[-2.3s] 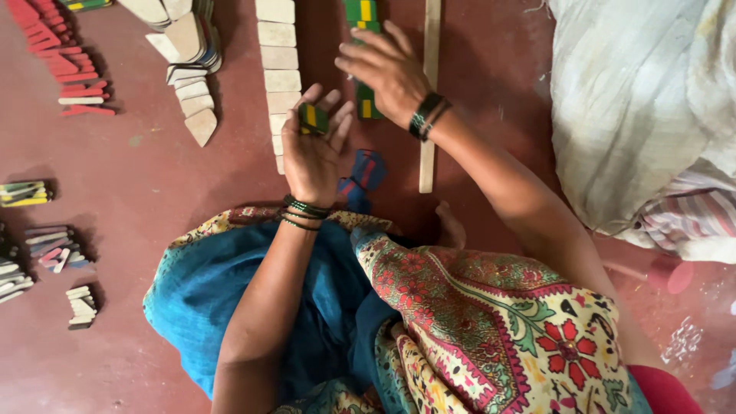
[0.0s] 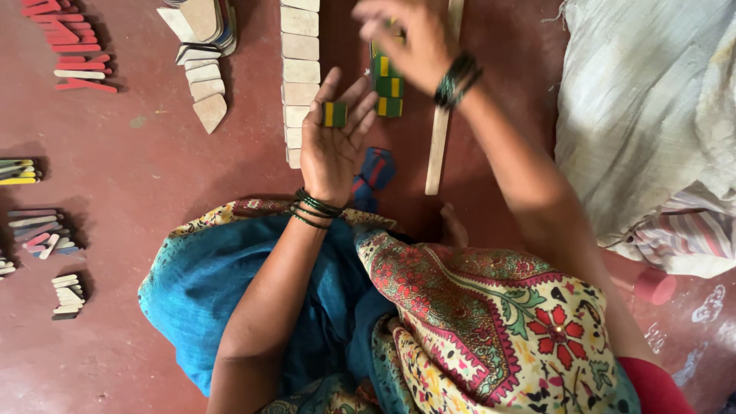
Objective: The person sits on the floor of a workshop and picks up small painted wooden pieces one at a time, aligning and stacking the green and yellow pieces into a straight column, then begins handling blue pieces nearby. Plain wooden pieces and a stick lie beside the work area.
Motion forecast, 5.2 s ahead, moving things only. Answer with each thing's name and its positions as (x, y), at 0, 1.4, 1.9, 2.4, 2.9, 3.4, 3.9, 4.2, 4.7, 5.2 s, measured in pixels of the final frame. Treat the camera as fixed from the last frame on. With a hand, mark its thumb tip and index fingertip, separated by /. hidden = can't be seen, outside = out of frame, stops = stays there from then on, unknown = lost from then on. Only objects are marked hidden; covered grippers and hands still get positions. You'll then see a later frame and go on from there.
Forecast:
column of green and yellow tiles: (388, 67) (388, 67) (388, 67) (388, 67) (381, 51) (370, 61) (366, 59) (365, 59) (369, 61) (374, 62)
green tile with yellow stripe: (333, 114) hidden outside hidden hidden hidden hidden hidden hidden hidden
left hand: (313, 103)/(335, 70) (330, 108)/(358, 80) (346, 89)/(345, 45) (351, 8)/outside (361, 8)/outside (348, 42)/outside (355, 112)/(340, 45) (350, 104)/(335, 37) (354, 47)/outside (359, 32)/outside

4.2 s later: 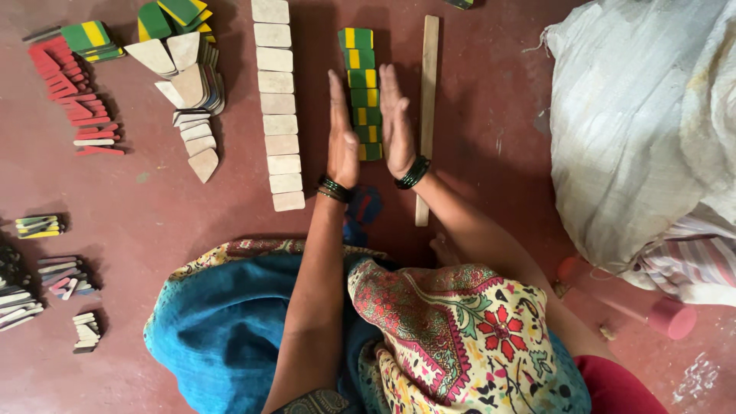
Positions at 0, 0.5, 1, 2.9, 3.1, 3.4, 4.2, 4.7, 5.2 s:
stack of green and yellow tiles: (92, 40) (92, 40) (92, 40) hidden hidden (123, 34) (341, 155) (327, 139) (358, 161)
green tile with yellow edge: hidden hidden hidden hidden hidden hidden hidden (397, 97) (407, 37)
left hand: (349, 138)/(334, 76) (349, 85)/(331, 30) (354, 71)/(335, 18) unknown
right hand: (407, 103)/(391, 66) (408, 69)/(384, 30) (412, 40)/(386, 2) (485, 62)/(462, 37) (493, 65)/(464, 39) (498, 63)/(464, 41) (352, 158)/(341, 117) (405, 107)/(401, 74) (410, 49)/(409, 15)

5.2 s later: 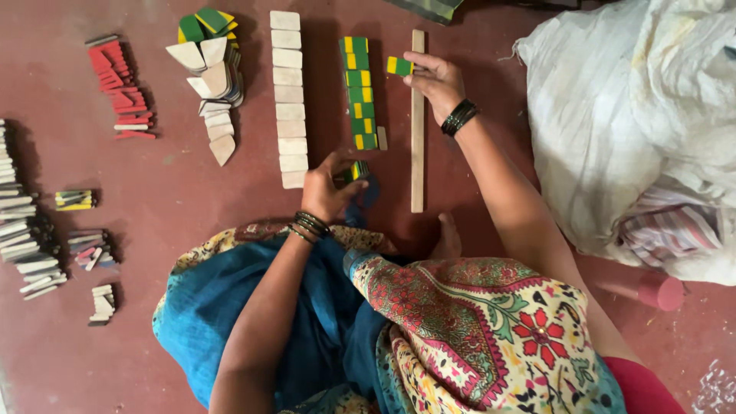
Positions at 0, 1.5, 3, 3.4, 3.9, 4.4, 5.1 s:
stack of green and yellow tiles: (358, 171) (361, 167) (352, 157) (350, 158) (339, 149) (336, 145) (340, 151)
green tile with yellow edge: (400, 67) (395, 121) (367, 54) stops
green tile with yellow stripe: hidden hidden hidden hidden hidden (379, 97) (365, 84)
left hand: (365, 183)/(350, 148) (367, 182)/(355, 152) (359, 172)/(345, 139) (358, 173)/(344, 142) (350, 165)/(333, 130) (349, 160)/(329, 127) (352, 166)/(334, 135)
right hand: (404, 78)/(402, 50) (405, 120)/(401, 109) (375, 87)/(379, 53) (369, 78)/(384, 44) (353, 154)/(344, 133) (389, 110)/(386, 86) (381, 100)/(388, 75)

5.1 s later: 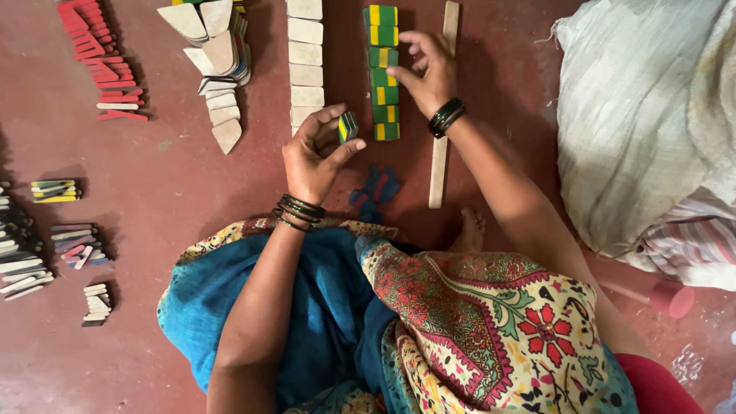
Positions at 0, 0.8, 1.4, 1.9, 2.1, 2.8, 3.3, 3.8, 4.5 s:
stack of green and yellow tiles: (347, 127) (355, 126) (355, 129) (358, 128) (356, 126) (348, 126) (350, 131) (361, 142) (376, 110)
green tile with yellow stripe: hidden (379, 118) (389, 76) (383, 71) stops
green tile with yellow edge: hidden hidden hidden hidden hidden (396, 95) (383, 87) stops
left hand: (360, 144)/(341, 108) (365, 143)/(349, 108) (367, 145)/(351, 110) (372, 146)/(354, 108) (369, 142)/(348, 101) (364, 142)/(349, 107) (365, 147)/(352, 112) (366, 156)/(362, 112) (383, 171)/(352, 108)
right hand: (391, 69)/(402, 41) (392, 125)/(386, 102) (397, 81)/(405, 68) (391, 101)/(391, 88) (373, 136)/(361, 104) (410, 101)/(410, 82) (388, 93)/(402, 84) (377, 148)/(373, 129) (393, 114)/(398, 110)

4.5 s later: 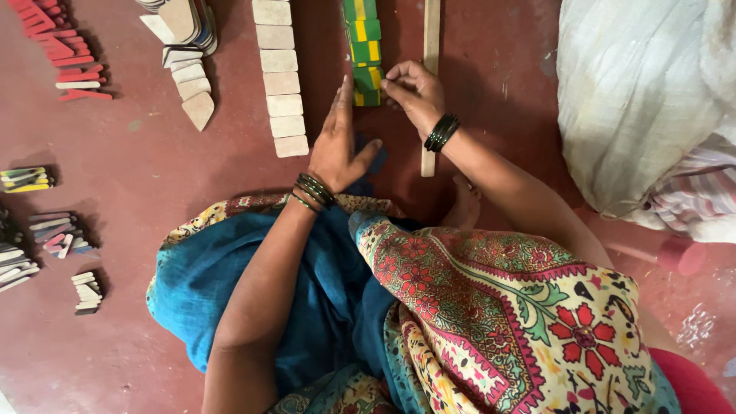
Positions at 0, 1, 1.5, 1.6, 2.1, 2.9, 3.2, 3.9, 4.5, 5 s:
column of green and yellow tiles: (365, 44) (365, 44) (365, 44) (365, 44) (365, 36) (369, 41) (369, 41) (347, 23) stops
small stack of yellow-striped green tiles: hidden (375, 101) (375, 101) (375, 101) (375, 101) (375, 101) (375, 101) (351, 99) (347, 106) (380, 114)
left hand: (377, 144)/(339, 77) (383, 139)/(335, 63) (341, 93)/(318, 39) (336, 76)/(316, 22) (346, 72)/(324, 20) (341, 13)/outside (332, 12)/outside (326, 114)/(315, 89) (244, 112)/(246, 46) (116, 95)/(165, 40)
right hand: (385, 83)/(390, 78) (396, 70)/(397, 60) (433, 37)/(404, 17) (431, 25)/(402, 5) (417, 31)/(389, 9) outside outside (379, 91)/(372, 71) (348, 111)/(335, 82) (384, 110)/(374, 88)

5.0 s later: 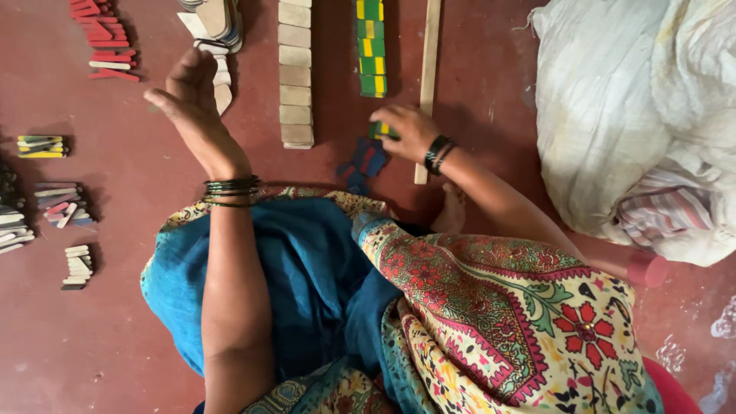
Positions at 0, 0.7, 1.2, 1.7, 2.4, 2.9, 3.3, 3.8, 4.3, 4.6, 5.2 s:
small stack of yellow-striped green tiles: (384, 130) (379, 142) outside outside (374, 12) (377, 37) (380, 41) (373, 58) (375, 81) (376, 82) (364, 96)
left hand: (147, 95)/(195, 54) (118, 96)/(187, 60) (164, 90)/(220, 65) (171, 95)/(227, 72) (167, 94)/(224, 69) (165, 94)/(223, 69) (166, 94)/(222, 69) (160, 96)/(219, 72) (155, 91)/(219, 72) (154, 92)/(218, 72) (162, 94)/(220, 74)
right hand: (382, 135)/(374, 114) (391, 150)/(377, 133) (399, 22)/outside (388, 20)/outside (388, 42)/(382, 12) (385, 66)/(380, 37) (389, 70)/(384, 39) (380, 85)/(376, 55) (380, 110)/(374, 80) (380, 111)/(376, 81) (371, 120)/(363, 96)

